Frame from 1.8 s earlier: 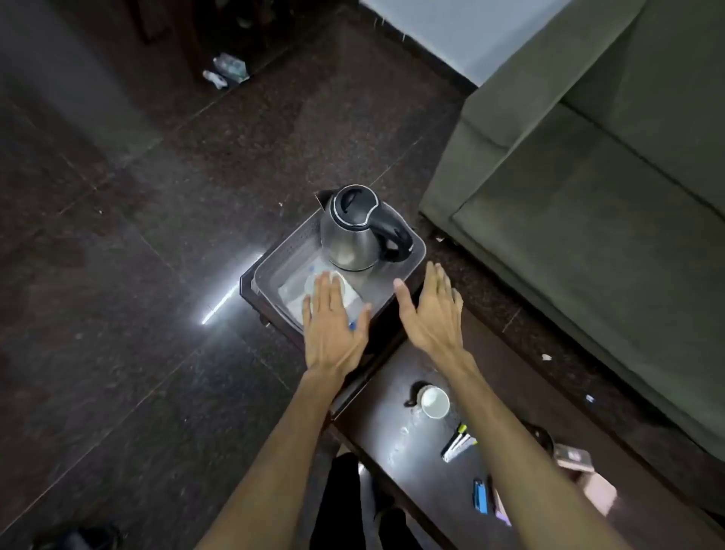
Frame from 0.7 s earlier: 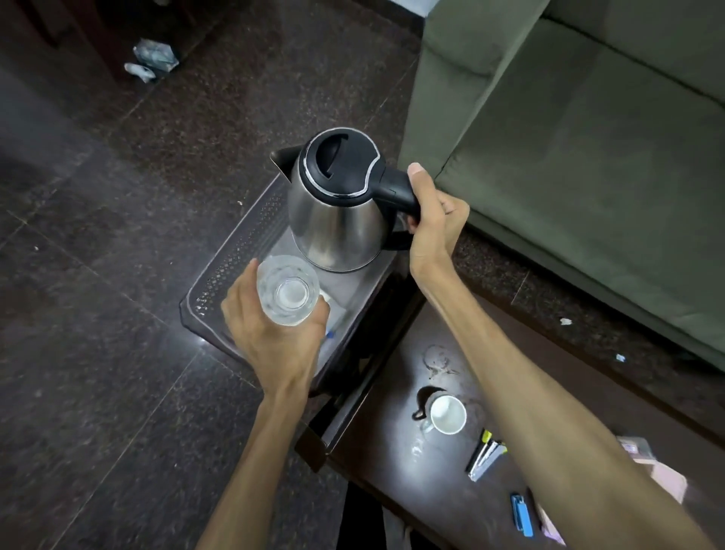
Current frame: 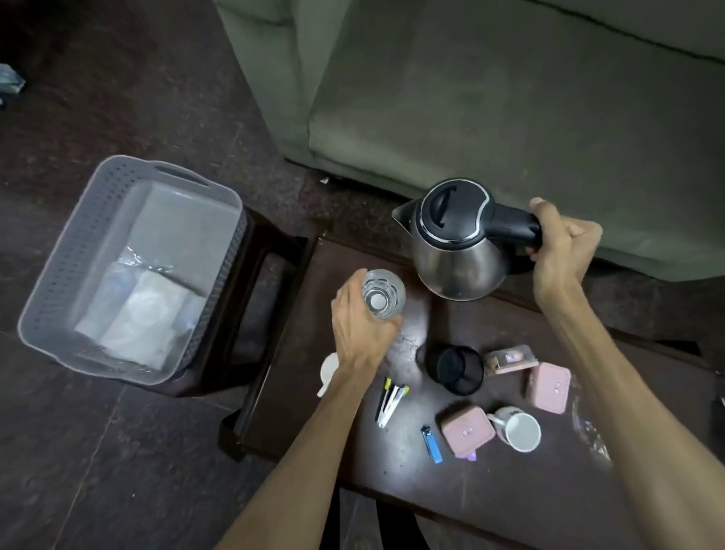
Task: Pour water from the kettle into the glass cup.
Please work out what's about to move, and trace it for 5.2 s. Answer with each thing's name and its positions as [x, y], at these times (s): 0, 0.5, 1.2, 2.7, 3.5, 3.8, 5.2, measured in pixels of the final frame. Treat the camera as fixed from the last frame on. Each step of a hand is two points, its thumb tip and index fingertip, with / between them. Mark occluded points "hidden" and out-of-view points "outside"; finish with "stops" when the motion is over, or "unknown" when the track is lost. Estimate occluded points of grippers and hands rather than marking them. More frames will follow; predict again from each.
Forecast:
steel electric kettle with black lid and handle: [459, 242] [506, 292] [496, 294] [502, 292] stops
clear drinking glass: [382, 295] [409, 300] [406, 303] stops
left hand: [398, 317]/[367, 274] [422, 320]/[398, 282] [422, 324]/[392, 286] stops
right hand: [531, 198]/[544, 251] [549, 255]/[558, 296] [498, 257]/[531, 282] [501, 255]/[545, 287] [505, 255]/[542, 286] [508, 255]/[541, 286] [520, 261]/[560, 290]

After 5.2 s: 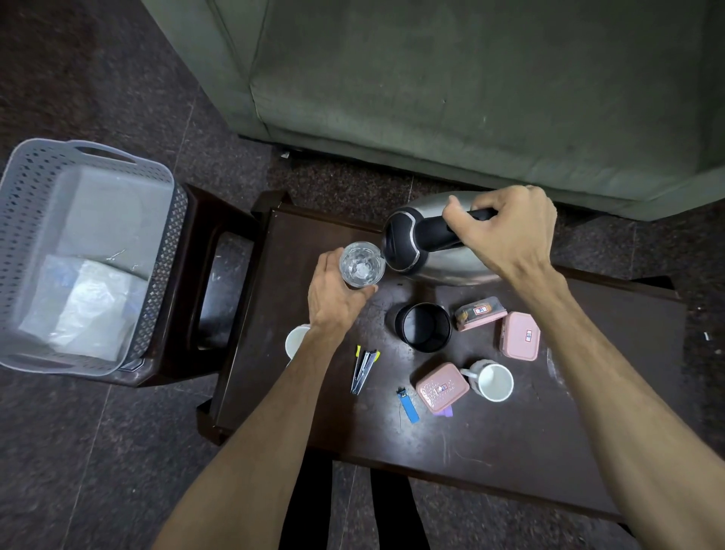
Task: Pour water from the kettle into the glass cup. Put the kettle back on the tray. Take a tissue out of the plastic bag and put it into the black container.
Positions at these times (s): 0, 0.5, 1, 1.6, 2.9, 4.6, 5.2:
steel electric kettle with black lid and handle: [442, 240] [439, 231] [275, 167] [31, 174] [55, 198] stops
clear plastic bag with blue zip: [84, 306] [84, 306] [84, 306] [84, 306] [84, 306] [438, 308] [476, 333]
white folded tissue: [95, 308] [95, 308] [95, 308] [95, 308] [95, 308] [454, 306] [476, 333]
left hand: [378, 286]/[341, 252] [369, 267]/[341, 240] [190, 199]/[203, 187] outside [28, 293]/[30, 283] [368, 300]/[377, 306] [442, 310]/[459, 291]
right hand: [456, 199]/[500, 225] [494, 175]/[522, 225] [306, 81]/[351, 147] outside/[31, 143] [100, 260]/[97, 256] [466, 346]/[454, 339] [510, 329]/[521, 305]

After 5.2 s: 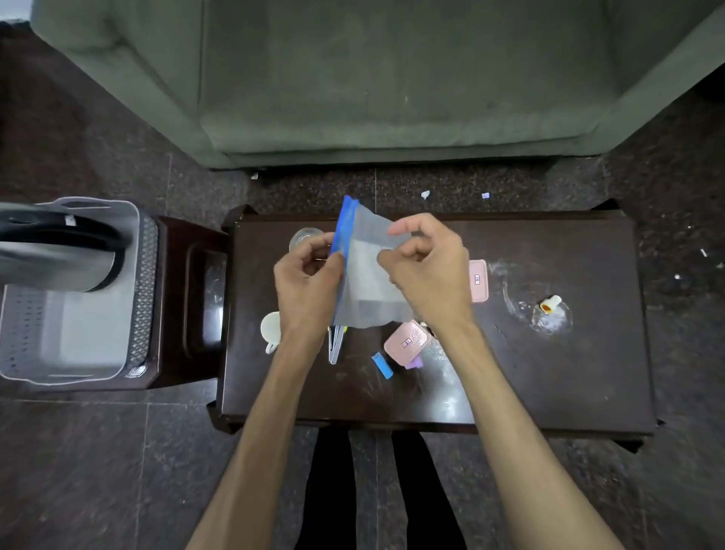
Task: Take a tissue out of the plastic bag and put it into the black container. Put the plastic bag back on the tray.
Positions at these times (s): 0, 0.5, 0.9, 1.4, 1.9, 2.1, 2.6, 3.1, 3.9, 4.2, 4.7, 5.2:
clear plastic bag with blue zip: [368, 270] [369, 264] [379, 263] [365, 263] [343, 259] [328, 252] [279, 248] [259, 255] [141, 290] [123, 304] [113, 351] [59, 345]
white folded tissue: [376, 272] [377, 269] [378, 260] [374, 266] [403, 238] [422, 234] [389, 280] [366, 281] [374, 282] stops
left hand: [336, 257]/[343, 238] [312, 265]/[312, 253] [360, 268]/[358, 258] [343, 283]/[341, 272] [307, 260]/[305, 244] [285, 256]/[286, 241] [235, 256]/[234, 242] [217, 263]/[215, 252] [82, 269]/[69, 263] [16, 312]/[78, 297] [60, 357]/[47, 354] [15, 385]/[5, 362]
right hand: [386, 258]/[389, 237] [425, 263]/[427, 252] [378, 274]/[380, 283] [387, 273]/[390, 270] [452, 227]/[430, 224] [464, 226]/[443, 209] [431, 270]/[401, 263] [384, 274]/[378, 272] [174, 277]/[157, 248] [125, 275]/[118, 272] [115, 309]/[104, 266] [77, 311]/[67, 311]

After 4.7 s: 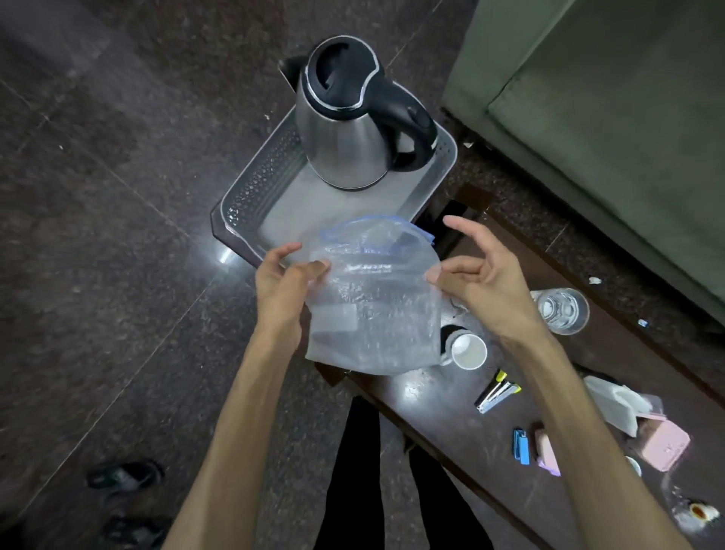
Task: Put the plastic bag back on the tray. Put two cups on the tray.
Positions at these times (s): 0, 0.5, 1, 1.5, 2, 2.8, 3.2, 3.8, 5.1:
clear plastic bag with blue zip: [374, 297] [332, 254] [315, 236] [310, 226] [319, 233] stops
white cup with handle: [467, 350] [467, 350] [467, 350] [467, 350] [467, 350] [467, 350] [467, 350] [464, 348] [259, 203]
white cup with handle: [632, 466] [632, 466] [632, 466] [632, 466] [632, 466] [632, 466] [619, 469] [591, 463] [287, 185]
left hand: [323, 266]/[303, 246] [274, 265]/[282, 239] [287, 189]/[272, 158] [295, 251]/[291, 233] [412, 334]/[417, 330] [575, 469]/[575, 430] [526, 409]/[521, 389] [469, 376]/[466, 370] [255, 218]/[259, 222]
right hand: [429, 275]/[445, 222] [385, 245]/[379, 239] [354, 241]/[367, 214] [328, 261]/[327, 240] [468, 334]/[465, 324] [634, 487]/[659, 473] [608, 490]/[637, 458] [568, 473]/[606, 452] [289, 199]/[300, 160]

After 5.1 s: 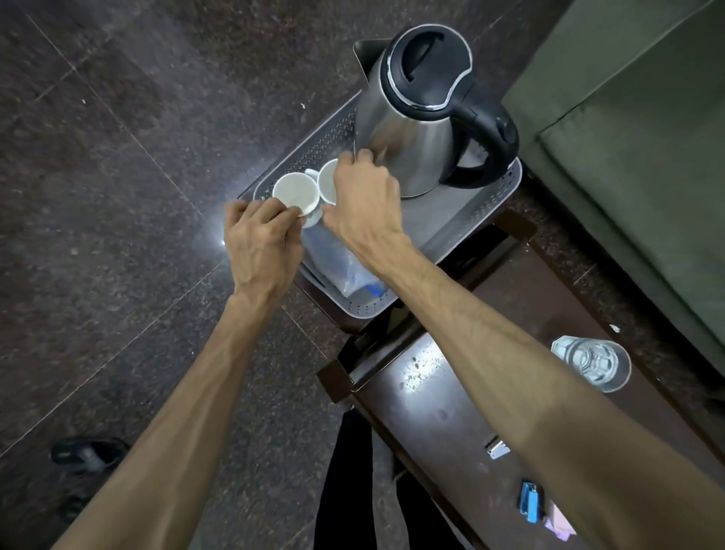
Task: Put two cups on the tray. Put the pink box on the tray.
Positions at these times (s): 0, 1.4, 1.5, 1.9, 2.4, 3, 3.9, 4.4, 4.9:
white cup with handle: [331, 181] [330, 167] stops
small pink lidded box: [575, 506] [575, 506] [575, 506] [575, 506] [575, 506] [577, 506] [539, 492] [398, 291] [358, 272]
small pink lidded box: [675, 517] [675, 517] [675, 517] [675, 517] [675, 517] [676, 517] [572, 513] [460, 293] [387, 253]
left hand: [294, 212]/[296, 217] [299, 221]/[293, 212] [300, 219]/[294, 212] [331, 272]/[326, 267] [538, 475]/[544, 473] [583, 522]/[578, 490] [543, 500]/[539, 484] [400, 300]/[380, 291] [352, 285]/[327, 262]
right hand: [333, 197]/[352, 156] [360, 194]/[351, 192] [362, 193]/[349, 187] [406, 255]/[399, 244] [577, 482]/[582, 473] [690, 526]/[695, 530] [593, 541]/[593, 528] [491, 302]/[485, 292] [410, 248]/[406, 238]

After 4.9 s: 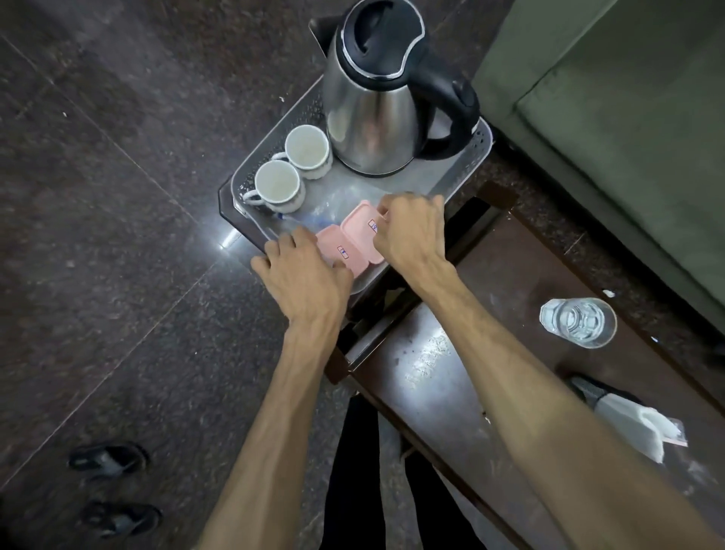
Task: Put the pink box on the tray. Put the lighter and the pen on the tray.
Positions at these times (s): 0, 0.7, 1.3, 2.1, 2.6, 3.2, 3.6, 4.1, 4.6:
small clear box with pink lid: [674, 432] [674, 432] [674, 432] [657, 464] [549, 429] [354, 190] [335, 192] stops
bunch of pens with yellow caps: [514, 398] [514, 398] [514, 400] [514, 403] [487, 371] [304, 221] [326, 226] [335, 225] [326, 230]
left hand: [334, 264]/[309, 243] [348, 275]/[334, 252] [553, 440]/[562, 436] [528, 434]/[511, 399] [509, 383]/[493, 368] [315, 233]/[298, 214] [334, 237]/[317, 213] [346, 233]/[329, 208] [427, 323]/[430, 308]
right hand: [389, 223]/[384, 214] [414, 247]/[412, 238] [587, 457]/[588, 449] [663, 472]/[671, 465] [557, 432]/[564, 414] [361, 192]/[375, 176] [339, 190]/[357, 182] [359, 228]/[372, 203] [451, 316]/[449, 309]

